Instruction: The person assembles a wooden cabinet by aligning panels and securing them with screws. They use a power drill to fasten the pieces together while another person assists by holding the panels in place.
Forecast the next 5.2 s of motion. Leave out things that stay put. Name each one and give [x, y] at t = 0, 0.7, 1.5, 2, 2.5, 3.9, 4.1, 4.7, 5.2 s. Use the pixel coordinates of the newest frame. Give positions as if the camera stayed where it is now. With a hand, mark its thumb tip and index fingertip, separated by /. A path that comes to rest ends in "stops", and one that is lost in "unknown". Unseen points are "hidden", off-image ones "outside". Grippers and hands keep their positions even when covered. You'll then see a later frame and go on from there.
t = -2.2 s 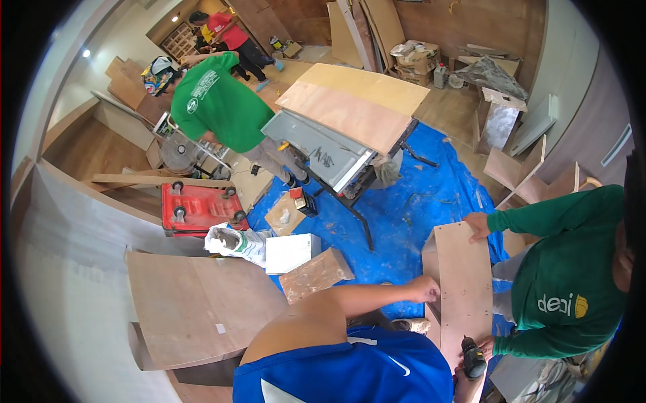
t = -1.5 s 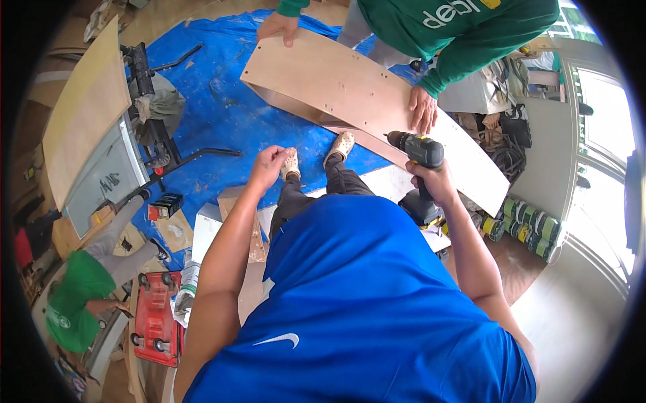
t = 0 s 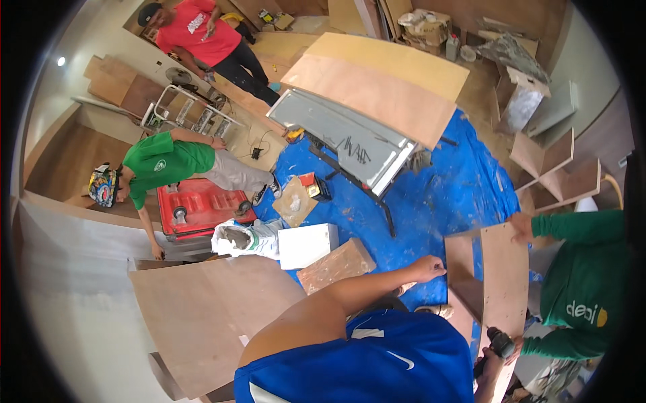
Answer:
black and yellow cordless drill: [500, 345] [495, 347] [495, 352] [499, 347] [505, 346] [505, 357] [509, 362] [497, 346] [464, 338]
left hand: [446, 273]/[440, 272] [439, 275]/[438, 277] [464, 292]/[461, 289] [480, 315]/[482, 310] [482, 323]/[490, 322] [484, 328]/[487, 325] [487, 329]/[490, 325] [431, 297]/[428, 301] [386, 290]/[385, 291]
right hand: [487, 349]/[493, 346] [482, 350]/[486, 351] [482, 352]/[486, 352] [487, 351]/[491, 351] [489, 356]/[496, 349] [495, 370]/[503, 347] [498, 377]/[507, 353] [489, 359]/[499, 341] [452, 349]/[460, 340]

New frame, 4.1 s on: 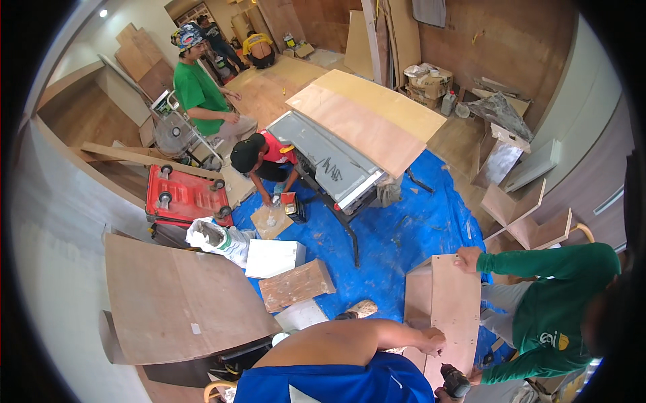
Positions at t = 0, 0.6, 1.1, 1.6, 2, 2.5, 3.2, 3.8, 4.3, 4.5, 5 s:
black and yellow cordless drill: [454, 382] [443, 367] [407, 352] [376, 344] [407, 350] [454, 365] [481, 376] [482, 364] [478, 360] [468, 368] [481, 357]
left hand: [435, 357]/[438, 353] [380, 314]/[376, 318] [337, 302]/[337, 304] [283, 307]/[282, 312] [307, 296]/[306, 298] [329, 310]/[325, 311] [301, 303]/[301, 307] [310, 297]/[310, 301] [310, 298]/[310, 301] [322, 298]/[319, 298] [318, 304]/[314, 305]
right hand: [442, 395]/[453, 374] [433, 379]/[445, 363] [394, 362]/[403, 354] [368, 349]/[379, 340] [392, 359]/[400, 354] [439, 373]/[446, 370] [478, 369]/[478, 368] [476, 357]/[475, 360] [476, 353]/[475, 357] [485, 346]/[478, 353] [484, 344]/[480, 352]

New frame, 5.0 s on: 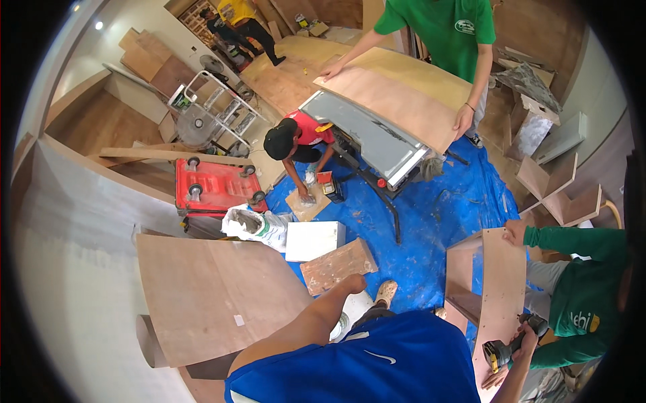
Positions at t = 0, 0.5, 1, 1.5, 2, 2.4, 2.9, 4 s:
left hand: [366, 285]/[361, 286] [366, 276]/[365, 279] [362, 273]/[359, 276] [366, 273]/[365, 276] [375, 273]/[372, 276] [434, 286]/[428, 281] [510, 315]/[516, 309] [514, 318]/[515, 316]
right hand: [527, 321]/[523, 328] [523, 323]/[522, 327] [519, 328]/[517, 332] [519, 331]/[518, 334] [520, 330]/[519, 334] [521, 333]/[519, 337] [518, 337]/[519, 340] [521, 343]/[522, 343]

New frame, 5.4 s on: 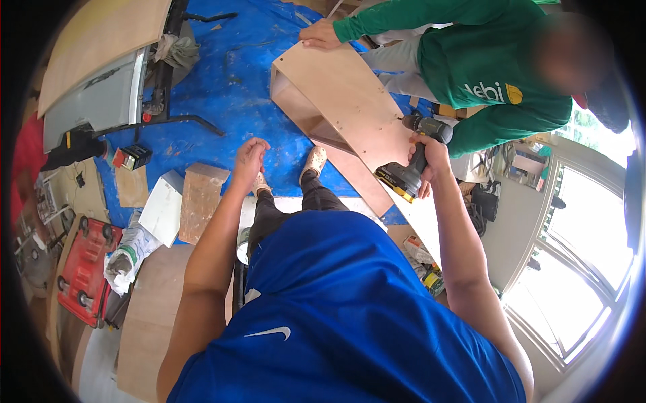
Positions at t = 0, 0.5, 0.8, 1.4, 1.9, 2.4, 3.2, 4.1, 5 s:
black and yellow cordless drill: [422, 146] [417, 141] [422, 143] [428, 141] [434, 141] [434, 144] [453, 162] [438, 166] [404, 155]
left hand: [263, 146]/[268, 150] [249, 147]/[253, 150] [259, 143]/[259, 146] [386, 126]/[389, 112] [395, 125]/[396, 121] [396, 126]/[395, 122] [402, 120]/[394, 121] [396, 121]/[390, 122] [160, 120]/[162, 121]
right hand: [414, 136]/[414, 141] [409, 132]/[411, 135] [414, 134]/[415, 139] [416, 143]/[417, 145] [420, 146]/[423, 147] [427, 150]/[428, 149] [442, 170]/[444, 160] [430, 179]/[432, 173] [393, 172]/[398, 165]

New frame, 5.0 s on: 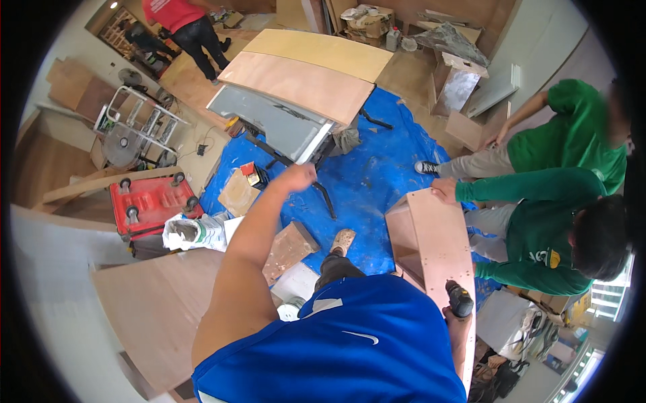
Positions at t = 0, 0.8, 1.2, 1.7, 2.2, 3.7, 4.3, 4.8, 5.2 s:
black and yellow cordless drill: [459, 299] [416, 282] [406, 284] [385, 246] [334, 207] [272, 130] [316, 167] [403, 237] [452, 237]
left hand: [315, 178]/[314, 179] [290, 114]/[295, 109] [290, 109]/[291, 102] [357, 228]/[381, 203] [314, 207]/[323, 193] [259, 141]/[254, 130] [294, 173]/[301, 153] [383, 228]/[405, 219] [414, 209]/[427, 180]
right hand: [446, 309]/[451, 306] [399, 291]/[408, 288] [387, 292]/[412, 276] [372, 260]/[396, 231] [361, 241]/[380, 219] [398, 303]/[403, 305] [382, 266]/[396, 258] [392, 253]/[407, 229] [442, 239]/[447, 236]

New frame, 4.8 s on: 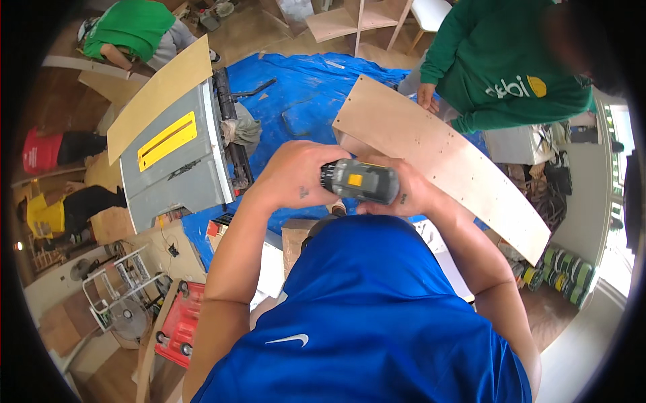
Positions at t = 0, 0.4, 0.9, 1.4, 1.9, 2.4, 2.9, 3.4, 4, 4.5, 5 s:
black and yellow cordless drill: [360, 181] [406, 127] [386, 105] [381, 105] [371, 100] [376, 95] [375, 95] [374, 92] [377, 94] [380, 93] [374, 89]
left hand: [335, 192]/[346, 165] [348, 137]/[334, 100] [347, 122]/[352, 98] [348, 123]/[356, 98] [348, 123]/[356, 98] [349, 123]/[355, 92] [351, 123]/[355, 90] [348, 120]/[352, 90] [353, 118]/[357, 95] [361, 108]/[365, 105] [362, 106]/[364, 105]
right hand: [366, 203]/[357, 171] [400, 138]/[402, 130] [378, 111]/[386, 113] [373, 113]/[383, 113] [365, 114]/[369, 98] [369, 110]/[371, 105] [367, 110]/[369, 104] [364, 109]/[369, 102] [370, 110]/[374, 100] [374, 111]/[375, 104] [370, 104]/[371, 90]

